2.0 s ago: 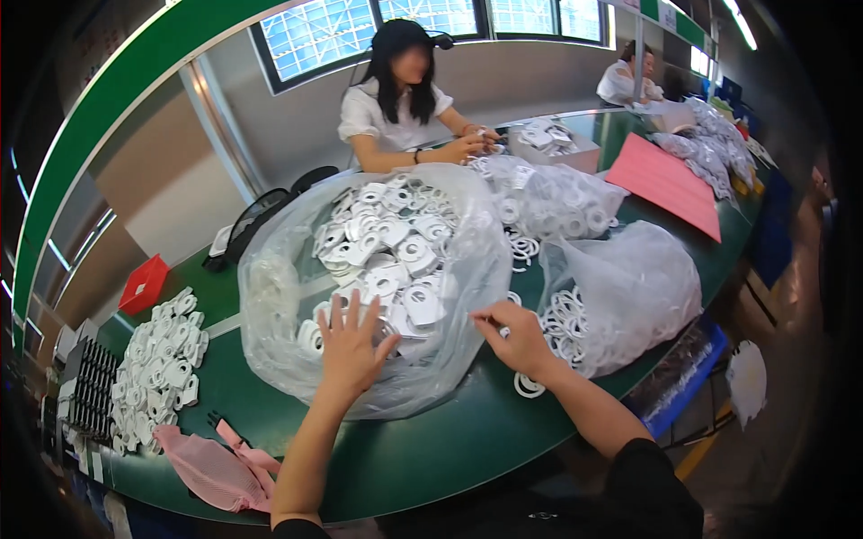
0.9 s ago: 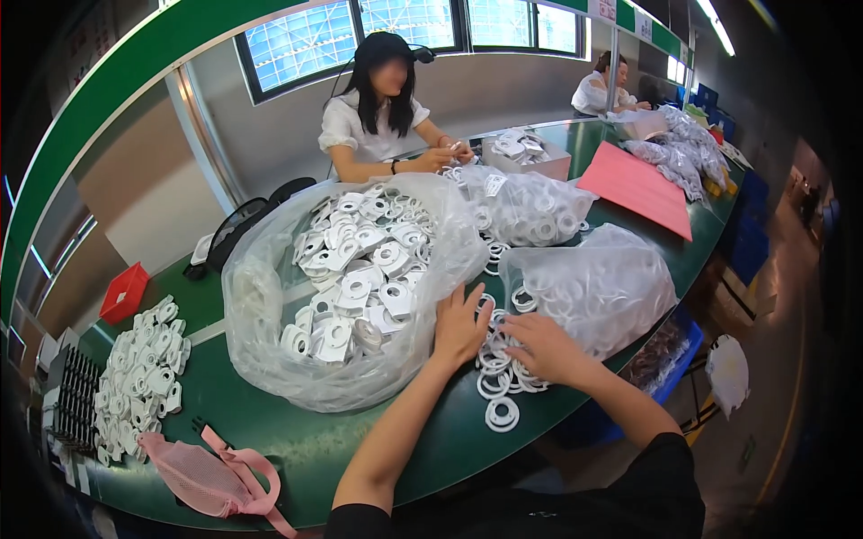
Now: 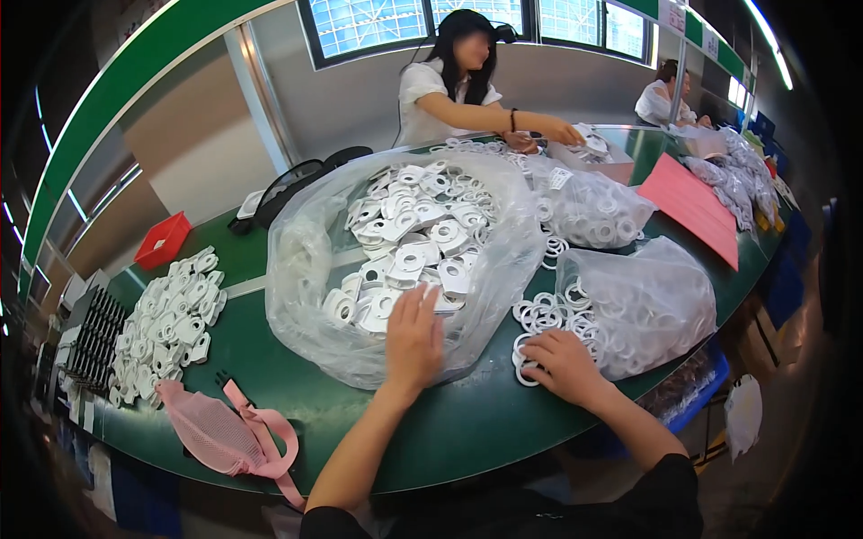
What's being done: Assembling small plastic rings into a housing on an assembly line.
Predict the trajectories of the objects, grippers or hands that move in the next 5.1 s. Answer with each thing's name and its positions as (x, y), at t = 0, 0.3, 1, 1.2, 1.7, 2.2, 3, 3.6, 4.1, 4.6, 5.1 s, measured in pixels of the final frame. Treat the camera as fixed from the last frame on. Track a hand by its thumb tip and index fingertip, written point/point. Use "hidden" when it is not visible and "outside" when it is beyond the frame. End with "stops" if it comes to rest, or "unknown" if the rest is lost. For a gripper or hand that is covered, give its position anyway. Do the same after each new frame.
white plastic housing: hidden (404, 315) (411, 341) (458, 358) (447, 329) (455, 354) (458, 354) (476, 366) (473, 369) (476, 379) (476, 385)
small white plastic ring: hidden hidden hidden hidden (506, 298) (469, 323) (455, 340) (476, 351) (477, 355) (480, 368) (481, 375)
thin white plastic ring: hidden hidden hidden hidden hidden hidden (513, 350) (477, 349) (478, 355) (480, 368) (481, 375)
left hand: (446, 326)/(445, 297) (420, 323)/(407, 299) (393, 329)/(395, 326) (437, 343)/(465, 333) (434, 313)/(448, 308) (433, 331)/(465, 331) (459, 348)/(464, 336) (477, 368)/(481, 345) (478, 366)/(480, 344) (472, 357)/(469, 362) (468, 360)/(464, 369)
right hand: (527, 377)/(527, 356) (518, 351)/(520, 337) (496, 301)/(493, 290) (528, 271)/(527, 264) (513, 313)/(514, 303) (488, 339)/(486, 329) (511, 340)/(508, 336) (475, 343)/(471, 335) (477, 338)/(473, 331) (479, 352)/(474, 350) (477, 355)/(483, 353)

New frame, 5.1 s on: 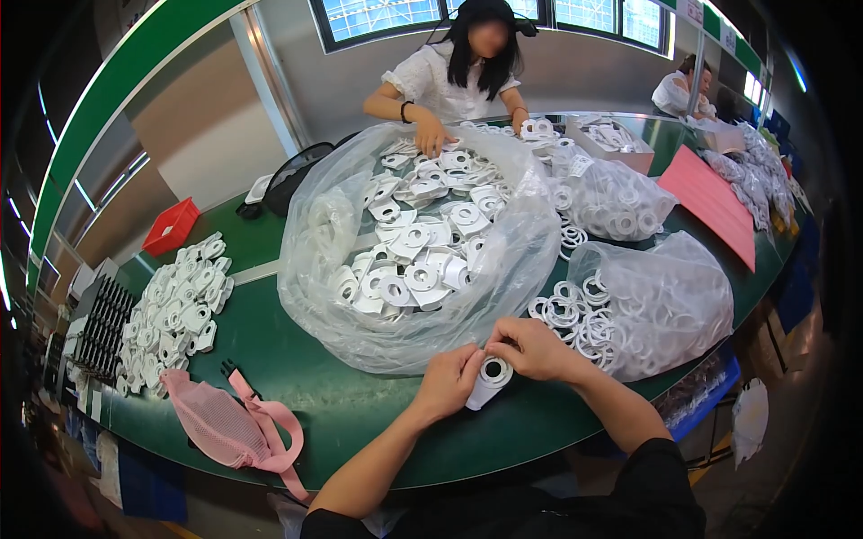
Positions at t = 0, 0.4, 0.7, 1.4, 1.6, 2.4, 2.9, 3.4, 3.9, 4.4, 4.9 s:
white plastic housing: (489, 380) (484, 372) (489, 339) (491, 369) (481, 351) (474, 340) (316, 284) hidden hidden hidden hidden
white plastic housing: hidden hidden hidden hidden hidden hidden hidden hidden (376, 275) (479, 359) (471, 358)
small white plastic ring: (495, 369) (490, 360) (484, 329) (484, 363) (473, 339) (474, 326) (313, 276) hidden hidden hidden hidden
thin white plastic ring: (495, 369) (490, 360) (484, 329) (484, 363) (473, 339) (474, 326) (313, 276) hidden hidden hidden hidden
small white plastic ring: hidden hidden hidden hidden hidden hidden (541, 311) (541, 308) (512, 323) (475, 342) (470, 343)
left hand: (483, 354)/(478, 362) (477, 349)/(477, 355) (477, 346)/(473, 338) (472, 345)/(468, 351) (475, 342)/(467, 333) (475, 346)/(477, 338) (310, 292)/(317, 284) (348, 278)/(341, 261) (384, 297)/(368, 285) (469, 342)/(483, 331) (454, 335)/(476, 338)
right hand: (492, 348)/(498, 346) (487, 340)/(487, 343) (495, 320)/(485, 322) (483, 342)/(481, 342) (489, 325)/(482, 330) (494, 323)/(486, 319) (537, 288)/(536, 278) (546, 315)/(550, 295) (567, 267)/(573, 235) (494, 333)/(484, 323) (562, 291)/(573, 289)

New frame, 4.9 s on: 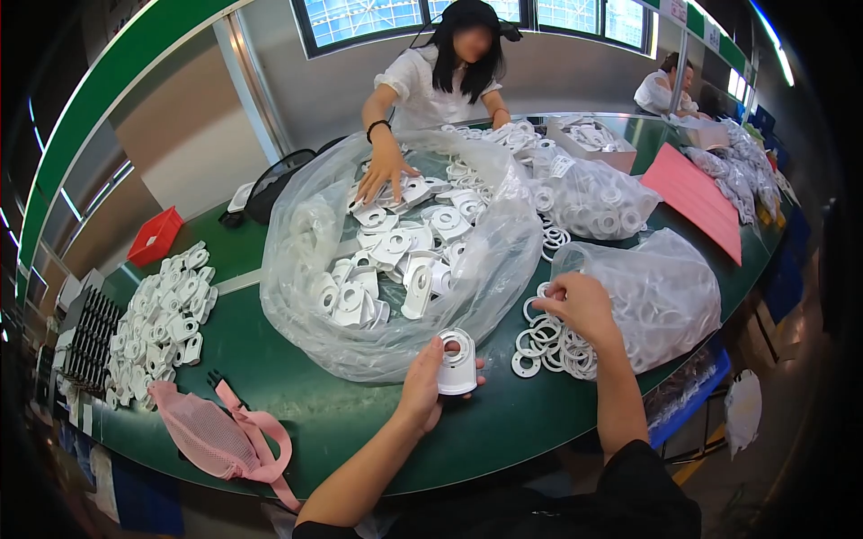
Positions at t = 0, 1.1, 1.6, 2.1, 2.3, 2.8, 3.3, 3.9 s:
white plastic housing: (456, 362) (467, 359) (473, 360) (474, 362) (477, 360) (485, 358) (477, 353) (476, 359)
small white plastic ring: (454, 348) (466, 346) (472, 346) (471, 348) (475, 346) (487, 344) (477, 339) (476, 346)
thin white plastic ring: hidden (584, 323) (585, 289) (494, 343) (488, 345) (486, 345) (476, 339) (476, 345)
left hand: (437, 339)/(460, 342) (472, 364)/(474, 340) (479, 370)/(478, 342) (478, 374)/(476, 341) (479, 372)/(477, 339) (484, 363)/(484, 340) (479, 369)/(472, 334) (478, 365)/(475, 338)
right hand: (546, 292)/(557, 289) (574, 306)/(574, 301) (581, 277)/(592, 255) (496, 319)/(490, 289) (488, 333)/(487, 309) (578, 289)/(583, 293) (525, 290)/(525, 293) (481, 332)/(488, 330)

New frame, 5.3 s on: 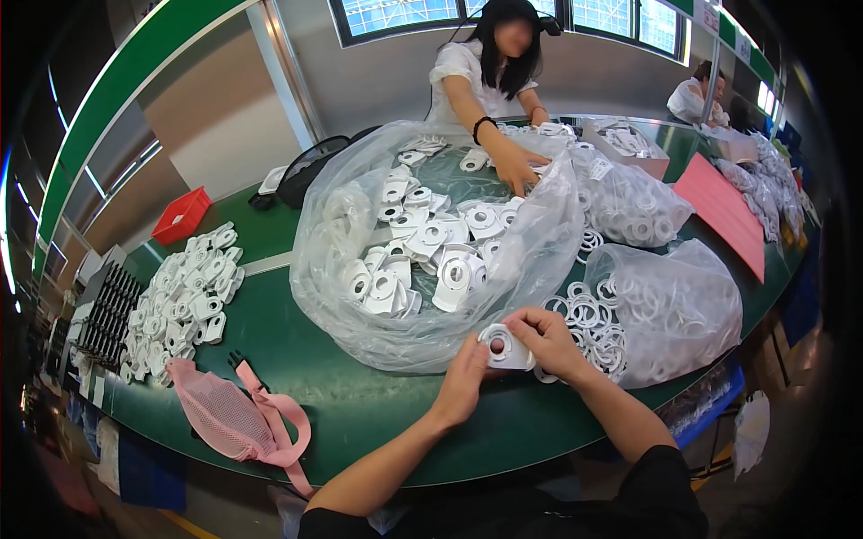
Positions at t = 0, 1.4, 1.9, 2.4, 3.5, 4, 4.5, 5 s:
white plastic housing: (506, 348) (495, 344) (329, 282) hidden hidden hidden hidden hidden
white plastic housing: hidden hidden hidden hidden hidden hidden (404, 317) (488, 330)
small white plastic ring: (498, 344) (496, 330) (326, 273) hidden hidden hidden hidden hidden
thin white plastic ring: (498, 344) (496, 330) (326, 273) hidden hidden hidden hidden hidden
small white plastic ring: (547, 370) (547, 370) (547, 370) (547, 370) (547, 370) (547, 370) (548, 367) (525, 307)
left hand: (483, 344)/(495, 344) (493, 358)/(486, 330) (327, 297)/(325, 289) (374, 275)/(361, 253) (440, 255)/(438, 239) (411, 299)/(395, 286) (409, 304)/(396, 293) (473, 345)/(480, 329)
right hand: (513, 323)/(506, 327) (501, 337)/(505, 331) (510, 333)/(504, 335) (509, 335)/(506, 324) (519, 328)/(519, 303) (532, 313)/(530, 295) (548, 372)/(539, 350) (529, 320)/(534, 307)

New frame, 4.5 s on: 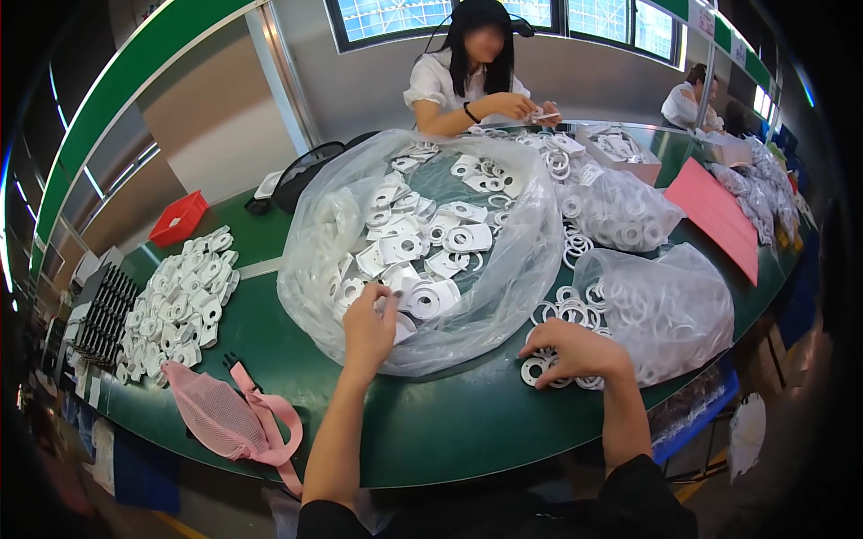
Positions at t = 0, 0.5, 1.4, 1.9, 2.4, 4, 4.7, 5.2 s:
white plastic housing: (395, 321) (477, 334) (476, 352) (464, 341) (485, 365) (489, 359) (498, 369) (483, 363)
small white plastic ring: (535, 371) (512, 311) (476, 337) (461, 327) (491, 352) (485, 344) (492, 366) (475, 351)
thin white plastic ring: hidden hidden hidden (529, 336) (493, 352) (485, 344) (493, 366) (475, 351)
left hand: (400, 308)/(388, 298) (462, 349)/(470, 333) (460, 344)/(478, 336) (457, 336)/(471, 323) (488, 377)/(492, 341) (477, 354)/(480, 351) (482, 358)/(485, 368) (472, 350)/(465, 340)
right hand: (536, 376)/(527, 354) (517, 324)/(522, 312) (489, 357)/(483, 344) (531, 353)/(536, 343) (507, 343)/(489, 335) (499, 334)/(492, 333) (497, 351)/(491, 350) (490, 345)/(488, 346)

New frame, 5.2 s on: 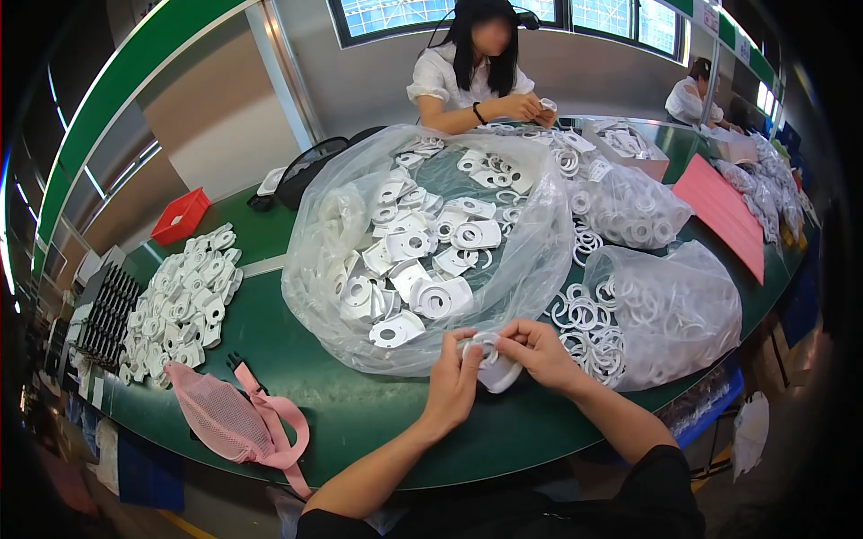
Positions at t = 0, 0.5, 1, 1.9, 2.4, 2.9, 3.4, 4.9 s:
white plastic housing: hidden hidden hidden (400, 330) (487, 363) (486, 363) (471, 356) (493, 378)
small white plastic ring: hidden hidden hidden hidden (570, 290) (486, 348) (471, 343) (499, 362)
thin white plastic ring: hidden hidden hidden (556, 316) (556, 316) (556, 316) (544, 329) (500, 362)
left hand: (483, 350)/(475, 339) (499, 370)/(491, 336) (246, 290)/(228, 282) (398, 317)/(403, 311) (479, 354)/(495, 344) (478, 354)/(491, 343) (472, 347)/(479, 339) (497, 380)/(503, 351)
right hand: (500, 344)/(498, 346) (499, 356)/(510, 340) (573, 297)/(576, 288) (573, 305)/(576, 296) (570, 301)/(574, 292) (513, 364)/(510, 354) (551, 339)/(554, 333) (499, 356)/(494, 346)

